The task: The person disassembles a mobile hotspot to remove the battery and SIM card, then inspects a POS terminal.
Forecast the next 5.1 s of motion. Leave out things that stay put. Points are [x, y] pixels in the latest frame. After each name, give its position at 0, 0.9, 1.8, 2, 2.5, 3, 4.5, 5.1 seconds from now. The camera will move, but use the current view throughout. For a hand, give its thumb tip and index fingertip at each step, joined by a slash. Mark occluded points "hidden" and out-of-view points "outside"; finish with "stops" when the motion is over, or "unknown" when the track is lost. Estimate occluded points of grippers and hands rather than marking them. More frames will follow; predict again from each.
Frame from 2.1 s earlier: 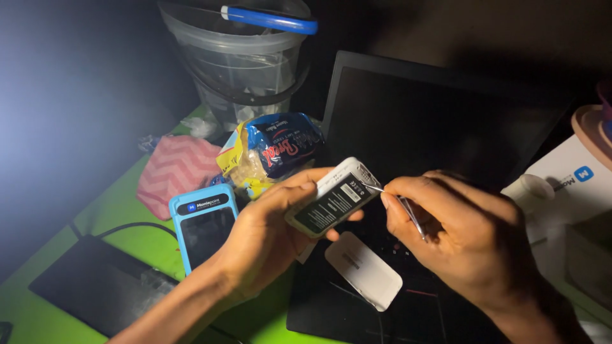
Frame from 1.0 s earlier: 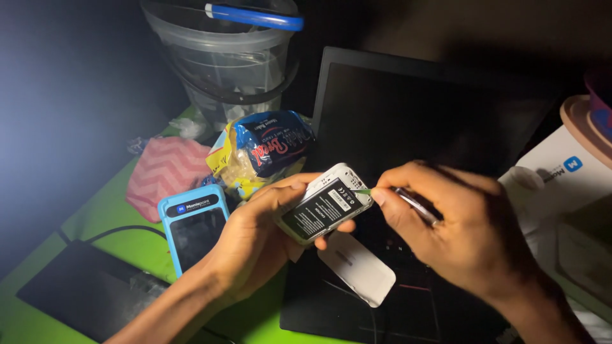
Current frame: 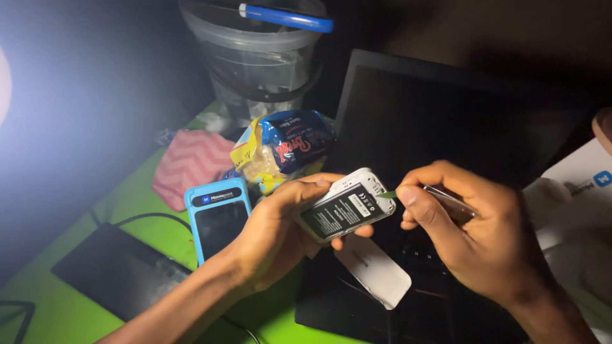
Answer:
white mobile hotspot: [345, 205] [346, 201] [336, 194] [336, 192] [338, 188] [344, 191] [333, 188] [331, 186]
flat black battery: [342, 211] [344, 207] [334, 198] [334, 192] [335, 189] [344, 193] [379, 219] [398, 181]
metal nail clipper: [442, 199] [435, 202] [445, 185] [406, 206] [377, 248] [382, 266] stops
left hand: [320, 183]/[362, 185] [323, 180]/[361, 182] [309, 170]/[350, 176] [307, 169]/[352, 177] [309, 171]/[340, 168] [320, 173]/[349, 171] [313, 179]/[331, 179] [297, 170]/[331, 164]
right hand: [406, 197]/[400, 197] [399, 194]/[402, 191] [417, 184]/[404, 194] [395, 211]/[385, 214] [361, 256]/[365, 238] [400, 191]/[398, 172] [406, 195]/[387, 182] [430, 179]/[408, 166]

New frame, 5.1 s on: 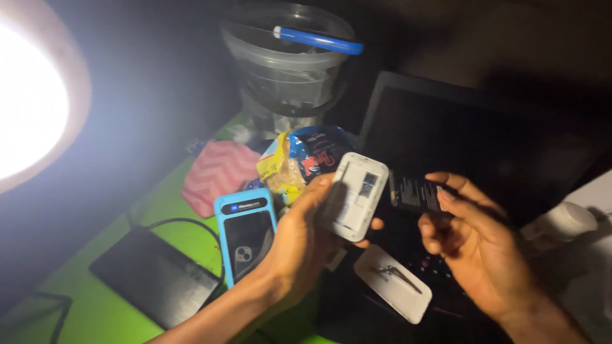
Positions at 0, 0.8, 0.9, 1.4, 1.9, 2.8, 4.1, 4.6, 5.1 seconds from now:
white mobile hotspot: [356, 197] [356, 204] [355, 202] [387, 218] [392, 196] [396, 193] [404, 192] [389, 192] [367, 214]
flat black battery: [421, 195] [411, 284] [410, 284] [414, 296] stops
left hand: [326, 180]/[356, 177] [336, 192]/[357, 189] [336, 191]/[358, 189] [371, 225]/[392, 202] [362, 194]/[364, 185] [352, 195]/[357, 163] [371, 220]/[365, 160] [359, 212]/[360, 154] [343, 206]/[333, 181]
right hand: [450, 196]/[428, 183] [406, 257]/[406, 258] [405, 256]/[407, 258] [420, 208]/[404, 187] [436, 207]/[427, 168] [411, 229]/[434, 166] [423, 227]/[450, 162] [428, 216]/[428, 181] [393, 241]/[385, 216]

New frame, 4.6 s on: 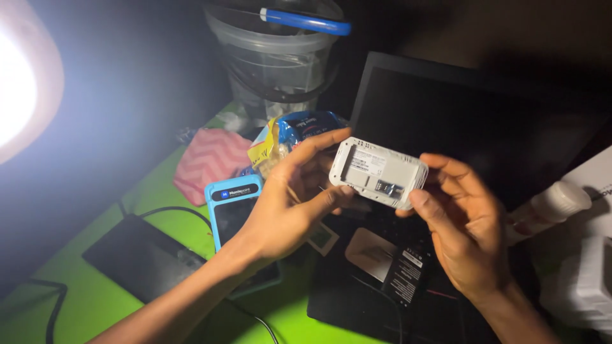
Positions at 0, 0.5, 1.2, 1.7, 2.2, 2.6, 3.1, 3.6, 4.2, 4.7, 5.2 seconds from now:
white mobile hotspot: [379, 173] [357, 196] [354, 223] [350, 229] [348, 229] [341, 225] [344, 224] hidden hidden hidden hidden
blue and black POS terminal: [237, 220] [237, 220] [237, 220] [237, 220] [237, 220] [250, 234] [275, 200] [330, 169] [319, 182] [305, 171] [306, 170]
black battery cover: hidden hidden hidden hidden hidden hidden hidden hidden [325, 211] [308, 202] [308, 202]
thin black charging cable: [258, 320] [258, 320] [258, 320] [258, 320] [258, 320] [258, 320] [251, 293] [286, 265] [264, 272] [270, 288] [361, 283]
left hand: [347, 194]/[348, 135] [332, 189]/[322, 164] [350, 237]/[325, 210] [346, 196]/[327, 195] [271, 195]/[239, 147] [277, 191]/[240, 162] [281, 164]/[238, 116] [312, 146]/[297, 115] [277, 140]/[333, 155] [242, 124]/[322, 141] [247, 126]/[338, 137]
right hand: [419, 196]/[420, 161] [384, 223]/[376, 198] [384, 239]/[384, 229] [386, 230]/[384, 211] [384, 223]/[375, 206] [369, 229]/[361, 212] [382, 218]/[369, 209] [379, 221]/[356, 187] [359, 255]/[351, 199] [351, 292]/[334, 274] [374, 225]/[367, 217]

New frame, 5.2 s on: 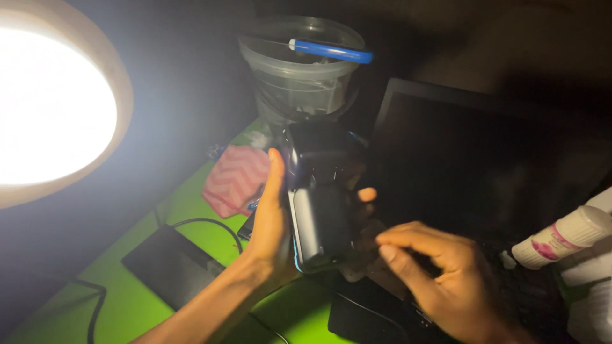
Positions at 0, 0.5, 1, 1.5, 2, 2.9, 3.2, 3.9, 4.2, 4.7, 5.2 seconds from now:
blue and black POS terminal: [322, 196] [326, 213] [323, 216] [326, 214] [325, 209] [317, 217] [314, 213] [316, 217] [323, 220] [323, 223] [316, 223]
black battery cover: [322, 226] [324, 246] [323, 246] [331, 243] [327, 243] [332, 245] [345, 244] [350, 238] [380, 213] [420, 201] hidden
left hand: [268, 152]/[353, 164] [279, 162]/[363, 186] [279, 166]/[362, 184] [282, 172]/[353, 184] [281, 175]/[340, 181] [284, 180]/[333, 182] [281, 181]/[316, 177] [285, 180]/[325, 183] [283, 177]/[334, 185] [281, 178]/[353, 194] [270, 174]/[341, 178]
right hand: [385, 251]/[379, 243] [425, 219]/[418, 201] [395, 241]/[393, 232] [347, 291]/[344, 236] [348, 278]/[341, 229] [359, 282]/[352, 244] [372, 279]/[362, 240] [379, 272]/[381, 239] [415, 233]/[400, 239] [448, 203]/[437, 182] [431, 221]/[442, 209]

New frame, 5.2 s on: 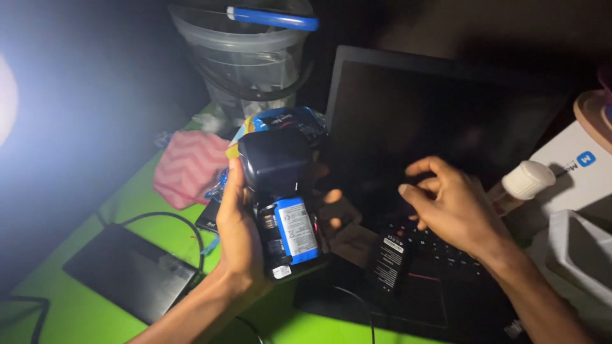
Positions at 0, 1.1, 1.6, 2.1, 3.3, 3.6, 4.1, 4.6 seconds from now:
blue and black POS terminal: [282, 203] [331, 211] [345, 204] [341, 203] [316, 216] stops
pink zigzag cloth: [191, 167] [191, 167] [191, 167] [191, 167] [191, 167] [191, 167] [191, 167] [208, 145]
black power bank with sticker: [208, 217] [208, 217] [261, 237] [262, 246] [237, 284] stops
left hand: [225, 156]/[305, 152] [259, 166]/[303, 143] [234, 227]/[230, 205] [206, 260]/[244, 218] [314, 262]/[269, 140] [319, 231]/[263, 158] [313, 247]/[269, 152] [190, 136]/[206, 147]
right hand: [401, 187]/[411, 173] [350, 255]/[348, 209] [345, 252]/[344, 201] [341, 250]/[347, 202] [349, 272]/[338, 197] [321, 269]/[336, 197] [333, 260]/[360, 204] [311, 252]/[320, 203]

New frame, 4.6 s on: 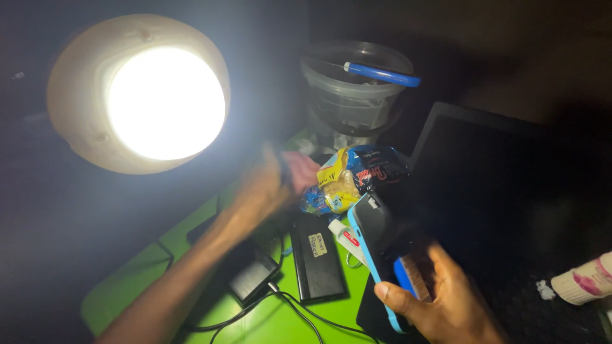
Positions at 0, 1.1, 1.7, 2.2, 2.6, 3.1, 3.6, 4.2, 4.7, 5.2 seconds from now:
blue and black POS terminal: [390, 258] [394, 254] [393, 257] [403, 245] [408, 244] [412, 242] [407, 246] [402, 249] [340, 233] [317, 229]
pink zigzag cloth: [298, 172] [312, 249] [324, 226] [319, 272] [326, 255] [321, 245] [324, 259] [330, 254] [300, 276] [300, 276]
left hand: [296, 163]/[303, 174] [332, 212]/[305, 208] [307, 200]/[306, 201] [304, 230]/[318, 198] [296, 229]/[310, 200] [306, 209]/[302, 192] [312, 256]/[317, 244] [327, 241]/[329, 231] [303, 190]/[310, 186] [290, 205]/[283, 192]
right hand: [381, 286]/[392, 244] [390, 286]/[401, 244] [386, 289]/[401, 265] [396, 276]/[415, 265] [401, 275]/[419, 267] [403, 273]/[417, 253] [405, 280]/[439, 278] [398, 283]/[409, 241] [332, 271]/[358, 213] [307, 264]/[337, 223]

